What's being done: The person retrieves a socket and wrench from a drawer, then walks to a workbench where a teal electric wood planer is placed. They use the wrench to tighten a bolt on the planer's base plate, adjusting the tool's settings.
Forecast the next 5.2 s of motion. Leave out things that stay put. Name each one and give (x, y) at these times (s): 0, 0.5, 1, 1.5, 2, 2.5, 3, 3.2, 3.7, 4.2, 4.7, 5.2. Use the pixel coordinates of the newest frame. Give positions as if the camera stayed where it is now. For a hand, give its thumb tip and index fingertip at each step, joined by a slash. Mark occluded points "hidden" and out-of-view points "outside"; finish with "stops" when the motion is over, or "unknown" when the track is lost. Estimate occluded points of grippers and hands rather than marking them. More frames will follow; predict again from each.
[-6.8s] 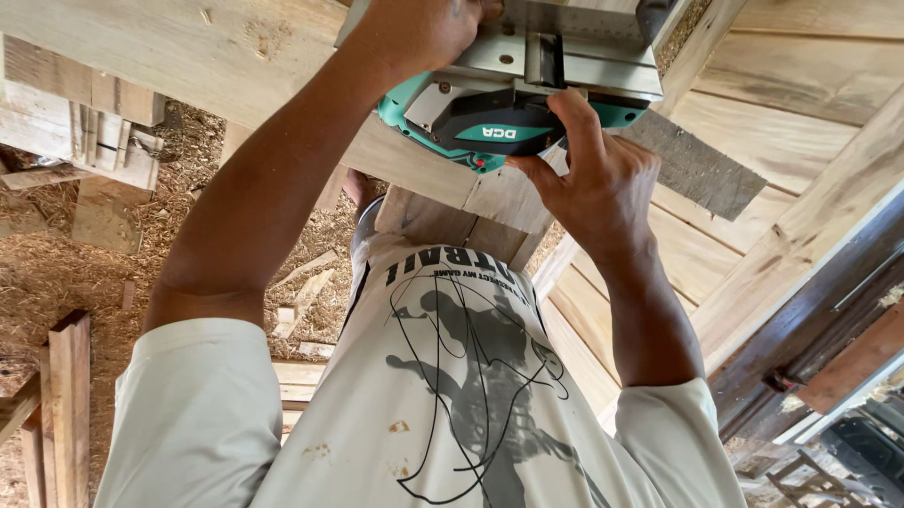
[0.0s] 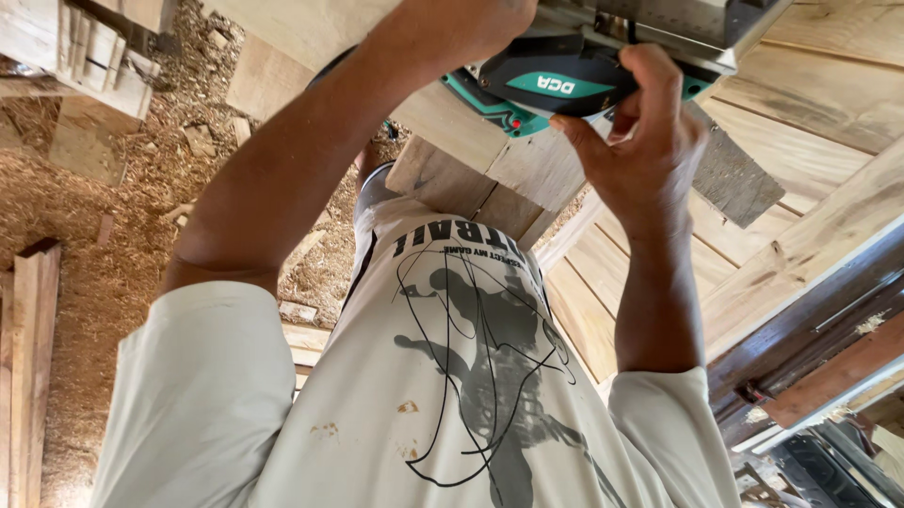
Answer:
teal electric wood planer: (586, 59) outside outside outside outside outside outside outside outside outside stops
steel ruler: (664, 17) hidden hidden hidden outside stops
right hand: (554, 118)/(627, 56) (622, 119)/(689, 80) outside outside outside outside outside outside outside outside outside outside/(643, 2)

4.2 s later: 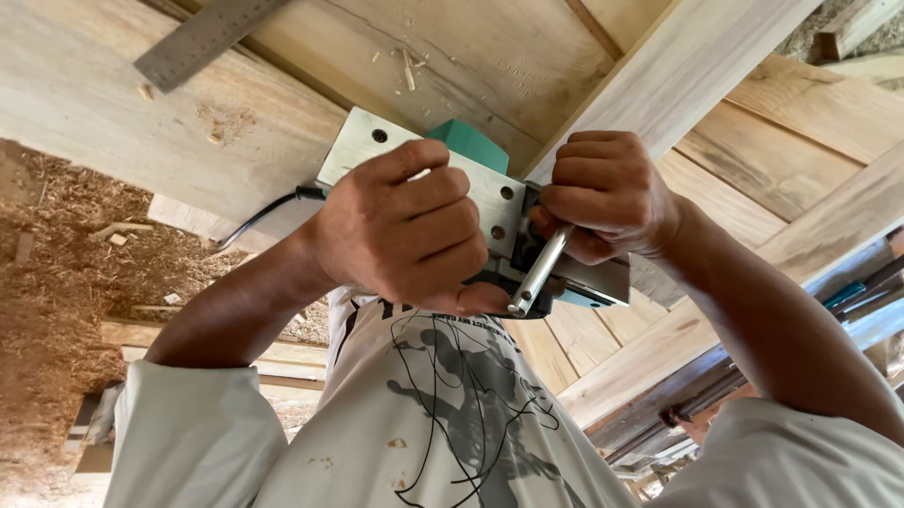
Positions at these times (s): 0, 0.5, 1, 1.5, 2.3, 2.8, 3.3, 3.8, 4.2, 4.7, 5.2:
steel T-handle socket wrench: (554, 247) (580, 156) (568, 161) (559, 160) (568, 176) (571, 224) (572, 215) (566, 220) (576, 225) (566, 217) (546, 218)
left hand: (506, 287)/(439, 243) (516, 211)/(503, 193) (554, 128)/(525, 99) (561, 146)/(520, 120) (573, 213)/(531, 130) (539, 202)/(532, 133) (552, 194)/(535, 113) (554, 194)/(519, 151) (542, 187)/(537, 113) (577, 183)/(537, 138) (560, 242)/(499, 231)
right hand: (537, 208)/(566, 212) (554, 171)/(579, 178) (534, 182)/(572, 196) (547, 172)/(546, 169) (550, 184)/(582, 191) (541, 229)/(570, 245) (543, 228)/(580, 253) (540, 242)/(565, 250) (532, 240)/(569, 263) (540, 226)/(571, 257) (540, 247)/(534, 239)

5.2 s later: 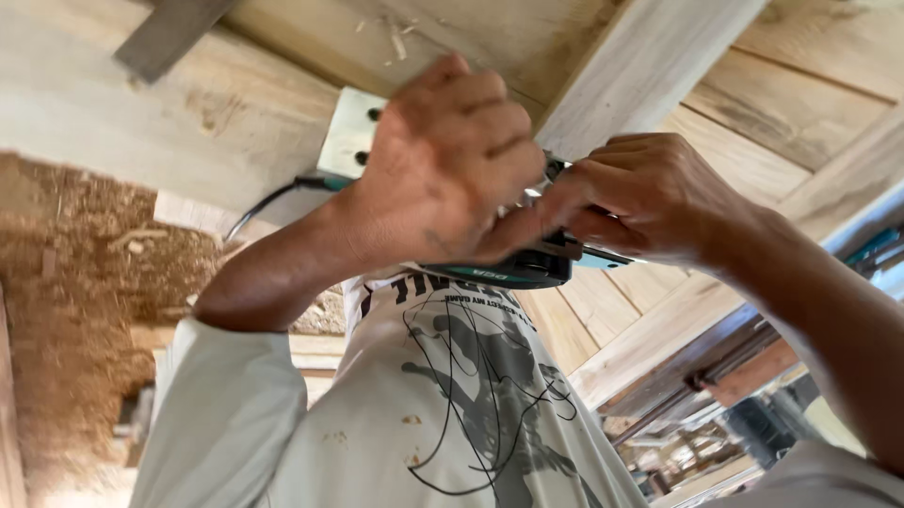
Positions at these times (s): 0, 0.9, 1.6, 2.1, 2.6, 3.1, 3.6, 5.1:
teal electric wood planer: (480, 226) (460, 173) (467, 172) (471, 176) stops
steel T-handle socket wrench: (554, 169) (584, 189) (596, 146) (553, 194) (599, 131) (603, 139) (594, 136) (603, 25)
left hand: (572, 195)/(505, 191) (516, 291)/(540, 255) (523, 293)/(544, 259) (530, 293)/(547, 266) (528, 293)/(548, 263) (529, 295)/(545, 267) (529, 294)/(547, 267) (516, 294)/(529, 257)
right hand: (551, 209)/(543, 202) (607, 218)/(551, 218) (576, 173)/(610, 183) (582, 195)/(580, 189) (579, 160)/(623, 169) (563, 142)/(609, 178) (569, 171)/(611, 180) (556, 164)/(555, 158)

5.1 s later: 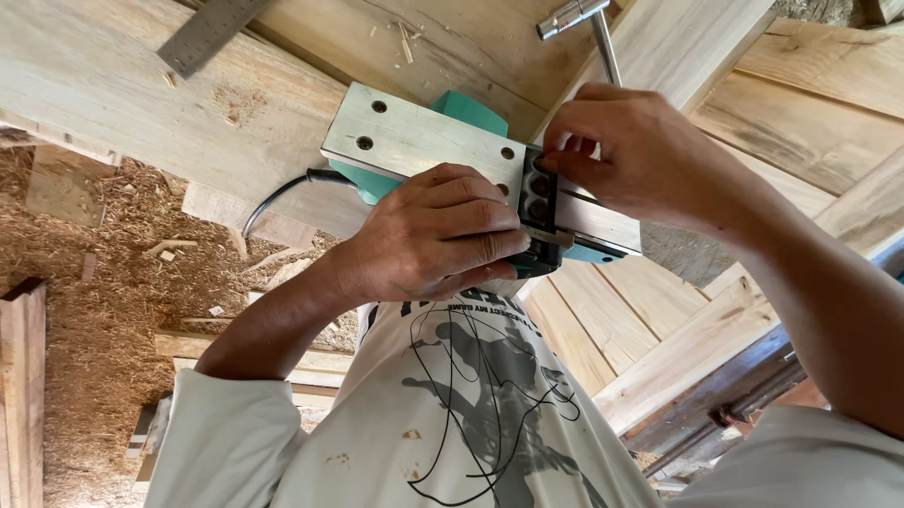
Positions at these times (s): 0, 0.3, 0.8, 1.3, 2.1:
right hand: (555, 162)/(554, 156) (546, 164)/(552, 153) (549, 179)/(549, 170) (544, 198)/(542, 185) (541, 231)/(536, 212)

